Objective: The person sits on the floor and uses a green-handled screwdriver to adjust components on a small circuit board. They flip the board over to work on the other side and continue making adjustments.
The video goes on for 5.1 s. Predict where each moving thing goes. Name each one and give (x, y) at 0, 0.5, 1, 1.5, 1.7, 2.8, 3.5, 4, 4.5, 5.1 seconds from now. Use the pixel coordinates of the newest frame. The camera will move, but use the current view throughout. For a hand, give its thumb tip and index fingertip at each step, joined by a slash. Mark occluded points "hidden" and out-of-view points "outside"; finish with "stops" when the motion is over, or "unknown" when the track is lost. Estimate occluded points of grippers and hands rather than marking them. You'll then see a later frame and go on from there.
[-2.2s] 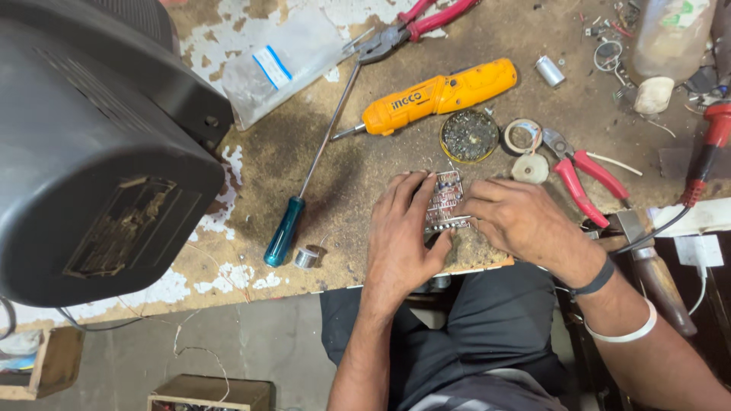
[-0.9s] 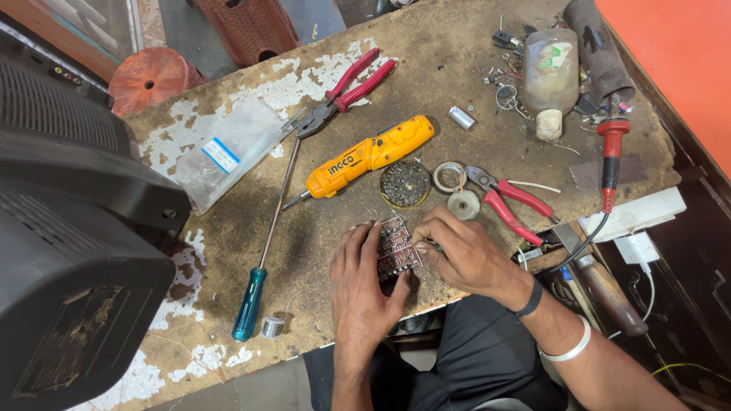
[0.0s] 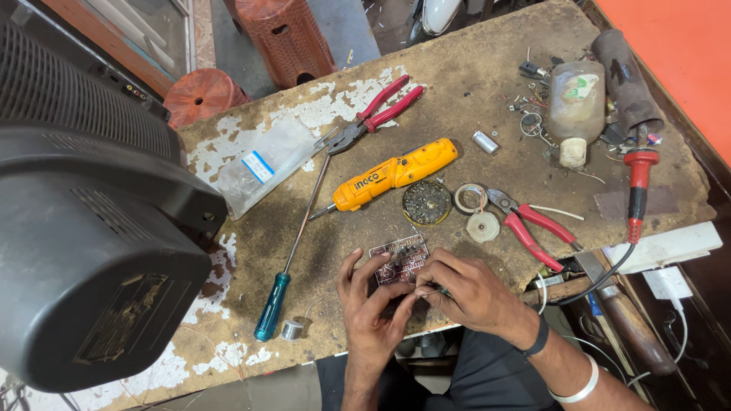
small circuit board: (400, 259) (404, 261) (406, 266) (413, 266) stops
small green-handled screwdriver: (432, 287) (451, 282) (481, 240) (472, 290) (472, 300) (469, 305) (469, 299) (474, 299) (474, 308) (471, 307)
left hand: (418, 296)/(409, 288) (401, 289)/(395, 285) (419, 282)/(375, 246) (442, 292)/(391, 244) stops
right hand: (420, 296)/(425, 281) (430, 282)/(436, 266) (465, 240)/(476, 231) (458, 281)/(448, 269) (458, 292)/(447, 277) (463, 296)/(451, 286) (457, 287)/(449, 279) (458, 290)/(452, 280) (454, 298)/(450, 287) (454, 298)/(446, 285)

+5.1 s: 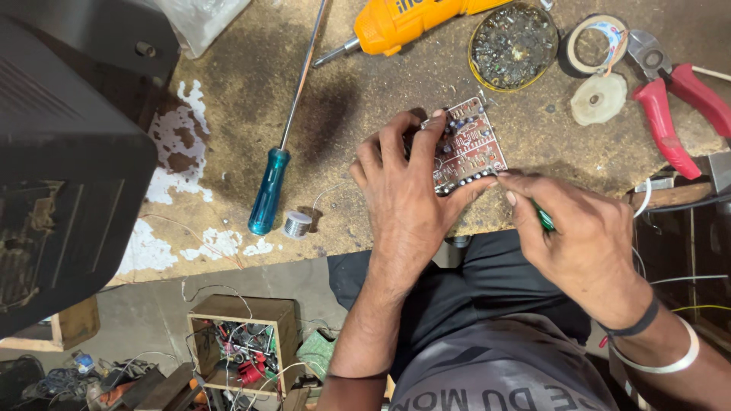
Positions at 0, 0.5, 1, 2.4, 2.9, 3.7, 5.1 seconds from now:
small green-handled screwdriver: (537, 210) (521, 197) (523, 196) (530, 207) (532, 190) (539, 205) (536, 128)
right hand: (514, 194)/(507, 177) (504, 185)/(503, 167) (508, 181)/(504, 163) (509, 184)/(507, 169) (512, 172)/(510, 154) (514, 181)/(522, 172) (512, 128)/(524, 117)

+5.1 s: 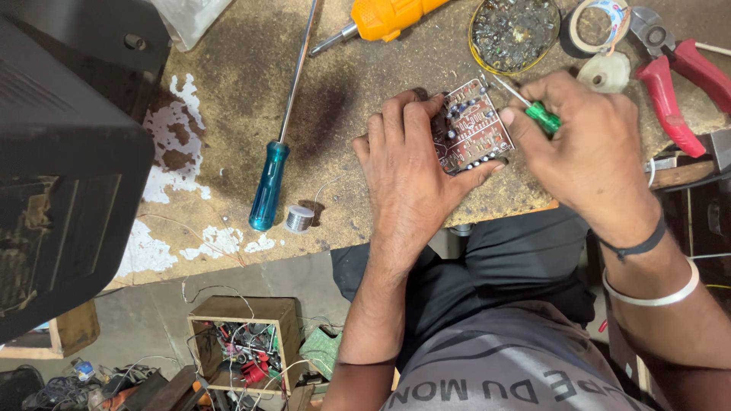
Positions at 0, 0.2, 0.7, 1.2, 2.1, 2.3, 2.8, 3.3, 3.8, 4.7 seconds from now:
small circuit board: (468, 128) (468, 129) (466, 119) (464, 116) (465, 110) (474, 111) (473, 112) (471, 105) (469, 117) (480, 126)
small green-handled screwdriver: (537, 112) (562, 136) (521, 166) (523, 154) (511, 146) (505, 139) (504, 137) (504, 135) (510, 148) (499, 166)
left hand: (498, 172)/(432, 100) (498, 170)/(432, 98) (479, 172)/(428, 65) (476, 169)/(422, 62) (466, 159)/(415, 63) (481, 153)/(416, 52) (477, 145)/(427, 47) (473, 142)/(427, 47) (468, 152)/(426, 49) (465, 171)/(456, 65)
right hand: (513, 112)/(524, 102) (522, 127)/(522, 115) (505, 163)/(492, 142) (492, 156)/(502, 139) (486, 156)/(493, 134) (490, 154)/(496, 129) (491, 150)/(495, 122) (486, 147)/(496, 121) (488, 160)/(489, 142) (485, 179)/(480, 157)

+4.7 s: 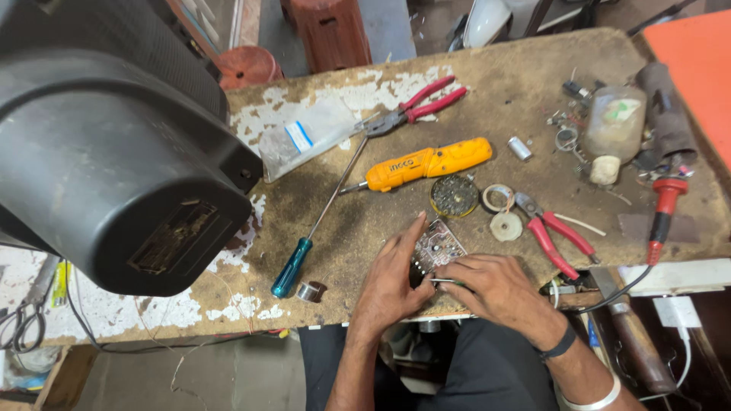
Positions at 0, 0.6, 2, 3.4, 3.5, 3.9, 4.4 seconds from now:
small circuit board: (436, 248) (437, 241) (418, 247) stops
small green-handled screwdriver: (455, 282) (504, 262) (475, 270) hidden hidden (465, 286) (481, 273)
left hand: (429, 280)/(420, 210) (442, 276)/(423, 233) (440, 280)/(413, 269) (442, 273)/(416, 269) (442, 273)/(416, 269) (446, 272)/(416, 271) (445, 274)/(416, 263)
right hand: (445, 290)/(441, 274) (479, 255)/(499, 247) (460, 269)/(451, 260) (452, 282)/(441, 262) (453, 281)/(441, 262) (456, 278)/(450, 263) (465, 269)/(472, 255)

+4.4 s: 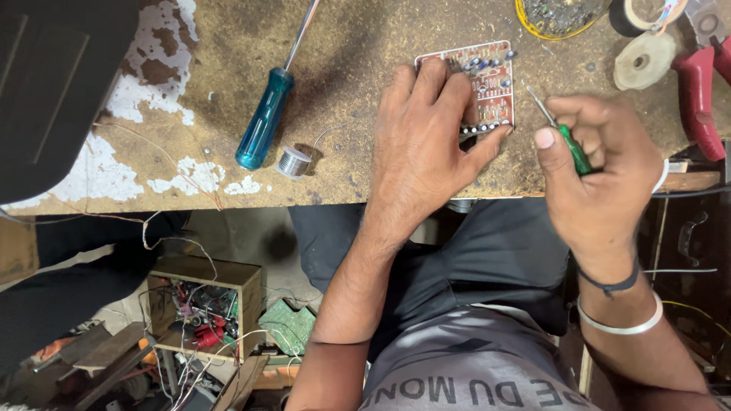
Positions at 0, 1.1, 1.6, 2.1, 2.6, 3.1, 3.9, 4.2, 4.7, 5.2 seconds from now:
small circuit board: (474, 88) (498, 64) (495, 91) (497, 88) (506, 90) (500, 104) (490, 117) (500, 123) (516, 130) (511, 120)
small green-handled screwdriver: (568, 140) (538, 97) (653, 96) (604, 116) (634, 92) (600, 102) (614, 125) (578, 155) (675, 132) (612, 137)
left hand: (502, 134)/(462, 115) (508, 122)/(487, 65) (498, 144)/(489, 97) (487, 138)/(483, 113) (510, 145)/(478, 23) (504, 167)/(486, 37) (503, 159)/(470, 89) (487, 127)/(471, 95) (493, 122)/(489, 84) (487, 110)/(478, 61)
right hand: (542, 130)/(560, 109) (526, 102)/(532, 92) (627, 93)/(609, 106) (566, 111)/(583, 86) (609, 103)/(623, 79) (566, 112)/(585, 97) (572, 122)/(576, 107) (520, 145)/(543, 120) (696, 124)/(605, 97) (575, 117)/(579, 106)

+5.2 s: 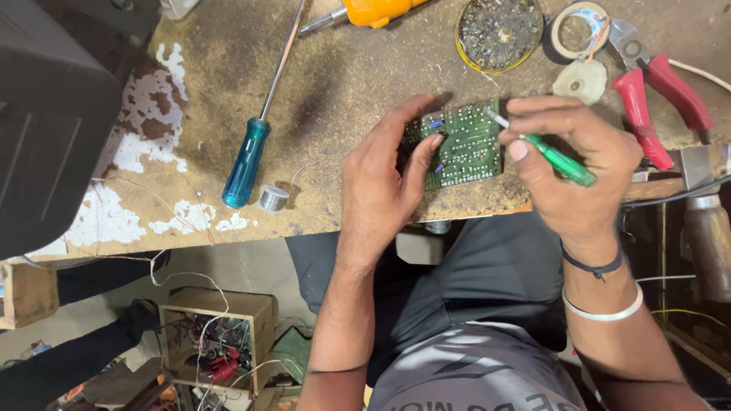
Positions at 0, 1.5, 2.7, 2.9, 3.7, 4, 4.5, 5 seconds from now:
small circuit board: (460, 145) (456, 142) (466, 139) (461, 137) (467, 152) (491, 127) (445, 144) (455, 145)
small green-handled screwdriver: (548, 153) (591, 140) (535, 168) (530, 171) (543, 153) (588, 131) (557, 144) (548, 140)
left hand: (439, 138)/(424, 97) (434, 130)/(426, 101) (444, 149)/(437, 87) (441, 146)/(439, 92) (449, 152)/(412, 77) (465, 175)/(424, 86) (417, 136)/(414, 108) (423, 133)/(418, 117)
right hand: (513, 138)/(518, 128) (568, 127)/(552, 115) (502, 157)/(504, 151) (494, 160)/(495, 153) (506, 140)/(531, 129) (540, 128)/(571, 118) (518, 136)/(525, 112) (490, 142)/(509, 110)

